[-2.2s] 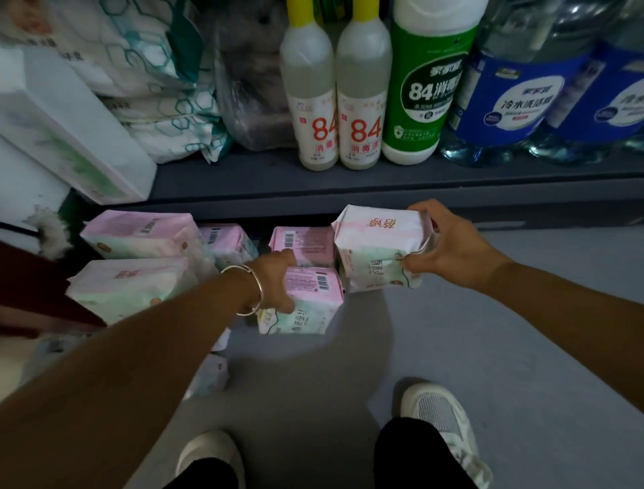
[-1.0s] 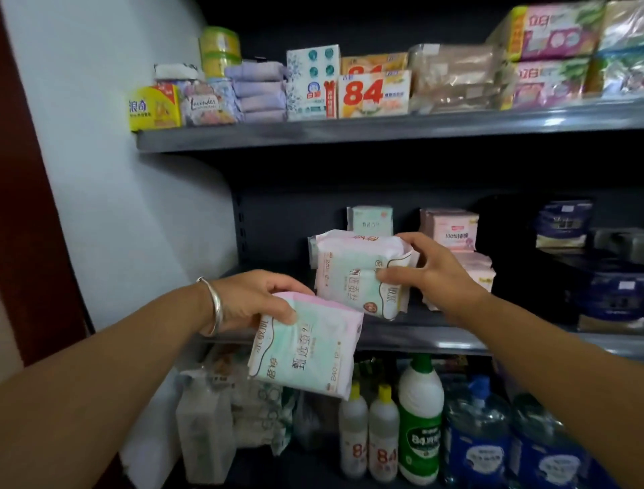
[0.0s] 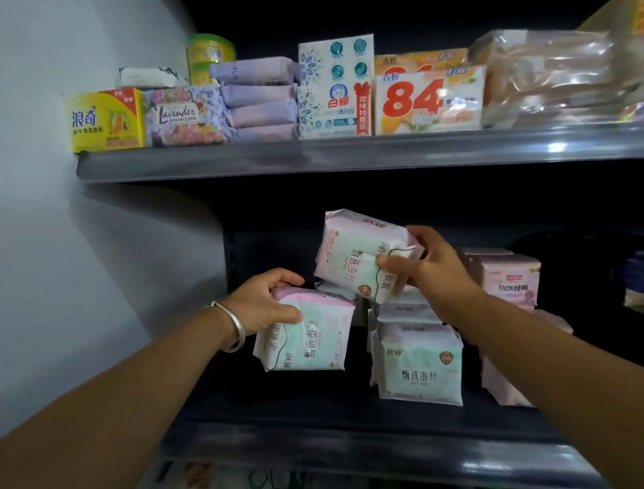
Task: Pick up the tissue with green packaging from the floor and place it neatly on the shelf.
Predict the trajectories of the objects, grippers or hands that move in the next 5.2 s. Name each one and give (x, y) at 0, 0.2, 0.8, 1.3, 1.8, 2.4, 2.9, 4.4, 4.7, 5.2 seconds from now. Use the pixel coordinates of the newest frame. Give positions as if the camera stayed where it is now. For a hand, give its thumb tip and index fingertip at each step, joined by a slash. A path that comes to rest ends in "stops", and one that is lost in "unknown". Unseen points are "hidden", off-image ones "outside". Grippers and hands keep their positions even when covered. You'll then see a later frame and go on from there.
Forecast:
green and pink tissue pack: (366, 256) (346, 244) (336, 248) (339, 244) (334, 253) (333, 241) (338, 259) (334, 268) (336, 268) (342, 257)
green and pink tissue pack: (306, 331) (311, 322) (311, 306) (311, 303) (307, 308) (319, 317) (312, 320) (303, 318) (307, 319) (307, 313)
left hand: (301, 317)/(307, 284) (305, 309)/(309, 274) (308, 294)/(299, 236) (309, 288)/(310, 239) (304, 293)/(304, 248) (313, 298)/(310, 248) (311, 300)/(316, 249) (301, 302)/(299, 271) (302, 302)/(301, 272) (301, 297)/(296, 266)
right hand: (378, 265)/(392, 236) (362, 247)/(374, 239) (366, 244)/(351, 259) (341, 262)/(357, 241) (339, 259)/(352, 238) (337, 253)/(351, 247) (336, 255)/(347, 236) (344, 267)/(339, 242) (350, 262)/(339, 240) (309, 292)/(319, 275)

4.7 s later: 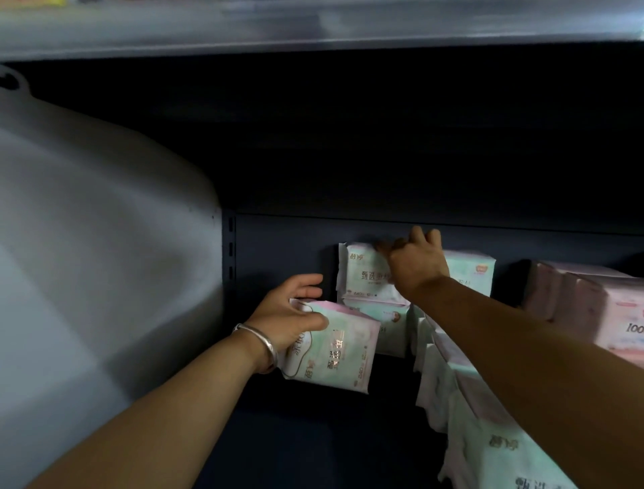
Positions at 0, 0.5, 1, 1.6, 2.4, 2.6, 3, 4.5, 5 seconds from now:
green and pink tissue pack: (332, 347) (333, 338) (360, 290) (405, 297) (441, 287) (439, 287) (421, 293) (455, 277) (457, 294)
left hand: (325, 320)/(325, 277) (328, 314)/(322, 267) (368, 311)/(313, 281) (379, 338)/(398, 249) (454, 325)/(401, 278) (447, 320)/(405, 267) (437, 271)/(378, 178) (472, 293)/(445, 270) (446, 321)/(431, 306)
right hand: (390, 268)/(376, 236) (344, 310)/(351, 282) (389, 310)/(395, 296) (515, 231)/(453, 324) (503, 324)/(479, 275) (508, 339)/(481, 277) (485, 318)/(466, 241) (550, 326)/(529, 306) (530, 323)/(516, 326)

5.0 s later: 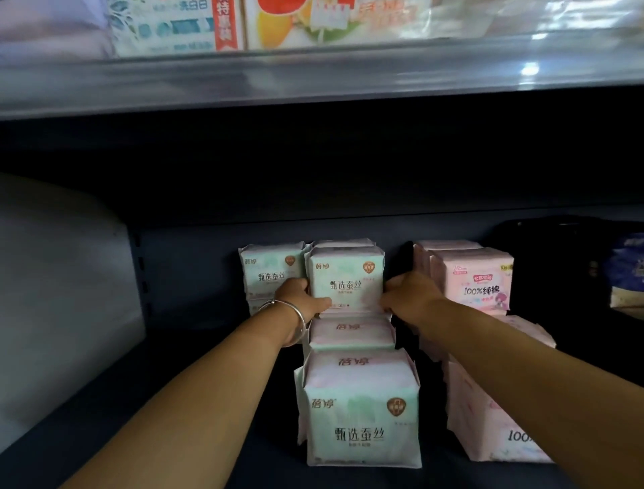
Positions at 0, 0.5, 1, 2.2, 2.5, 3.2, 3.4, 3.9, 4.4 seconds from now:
green and pink tissue pack: hidden hidden hidden outside outside hidden hidden outside (75, 471)
green and pink tissue pack: hidden hidden hidden outside outside hidden hidden hidden (189, 420)
left hand: (330, 306)/(323, 294) (274, 341)/(281, 325) outside outside outside unknown
right hand: (390, 298)/(382, 302) (431, 339)/(414, 334) outside outside outside outside outside (397, 296)/(337, 359) (264, 339)/(297, 293)

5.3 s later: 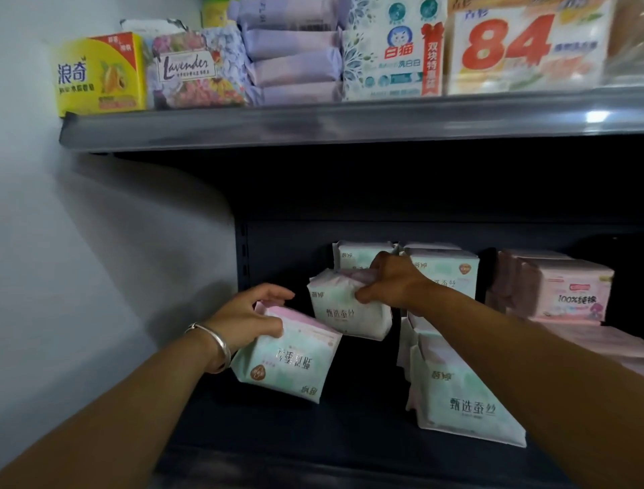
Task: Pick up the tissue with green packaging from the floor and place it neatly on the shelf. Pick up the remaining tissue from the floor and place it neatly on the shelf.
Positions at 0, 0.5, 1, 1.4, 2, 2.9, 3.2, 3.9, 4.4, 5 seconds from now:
green and pink tissue pack: (288, 353) (307, 350) (325, 348) (331, 330) (327, 334) (366, 366) (371, 356) stops
green and pink tissue pack: (349, 305) (362, 323) (385, 332) stops
left hand: (282, 329)/(297, 296) (295, 333)/(309, 301) (318, 330)/(321, 285) (330, 297)/(297, 252) (317, 362)/(304, 304) (335, 390)/(330, 323) (326, 473)/(319, 399) outside outside outside
right hand: (356, 297)/(367, 278) (385, 304)/(380, 296) (338, 309)/(336, 305) (337, 331)/(340, 310) (374, 400)/(362, 393) (399, 431)/(382, 419) outside/(414, 473) outside outside outside

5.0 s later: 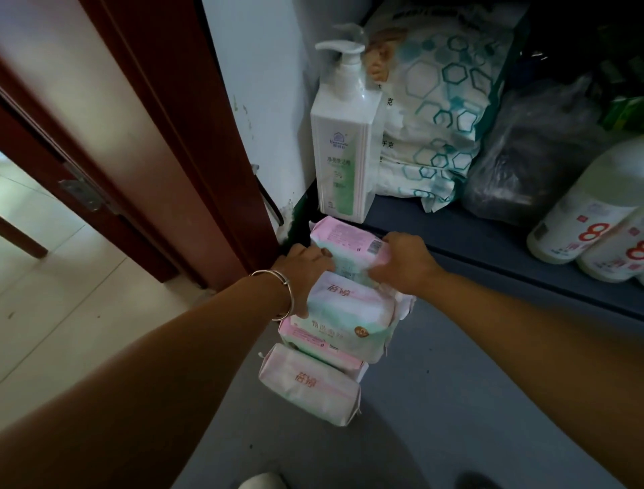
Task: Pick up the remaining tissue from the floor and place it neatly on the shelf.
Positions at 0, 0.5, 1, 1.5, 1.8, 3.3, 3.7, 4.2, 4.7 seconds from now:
long green and pink tissue pack: (347, 315) (355, 325) (433, 174) hidden hidden outside outside outside outside
long green and pink tissue pack: (349, 248) (386, 251) outside hidden hidden outside outside outside outside
left hand: (306, 313)/(333, 263) (314, 320)/(335, 289) (323, 171)/(391, 64) unknown
right hand: (365, 272)/(381, 252) (405, 256)/(415, 246) outside unknown

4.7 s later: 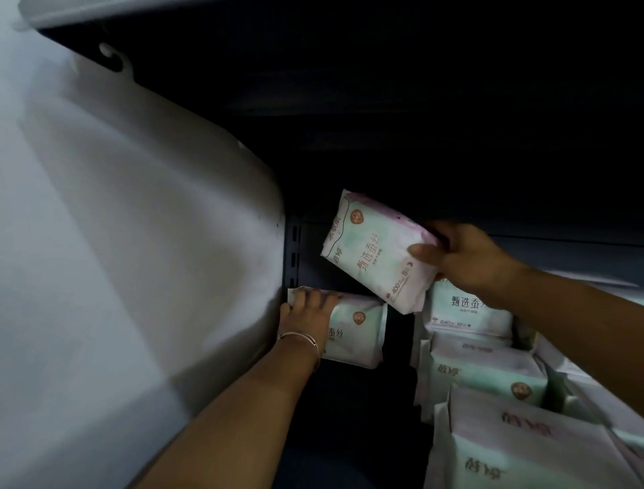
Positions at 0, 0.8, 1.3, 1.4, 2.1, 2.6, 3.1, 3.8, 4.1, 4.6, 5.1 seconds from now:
long green and pink tissue pack: (340, 327) (332, 300) (332, 300) (332, 300) (332, 300) (332, 300) (332, 300) (332, 300) (332, 300) hidden hidden
long green and pink tissue pack: (381, 251) (325, 266) (317, 308) (311, 309) (291, 322) (311, 356) (321, 344) (323, 365) (323, 365) hidden hidden
left hand: (320, 336)/(335, 286) (322, 330)/(303, 290) (253, 331)/(264, 275) (258, 331)/(262, 272) (272, 293)/(297, 347) (280, 360)/(287, 370) (280, 353)/(292, 342) outside unknown
right hand: (407, 247)/(406, 234) (378, 308)/(391, 258) (354, 265)/(334, 294) (336, 283)/(338, 290) (297, 353)/(325, 298) (338, 338)/(354, 312) (358, 322)/(359, 306) outside unknown

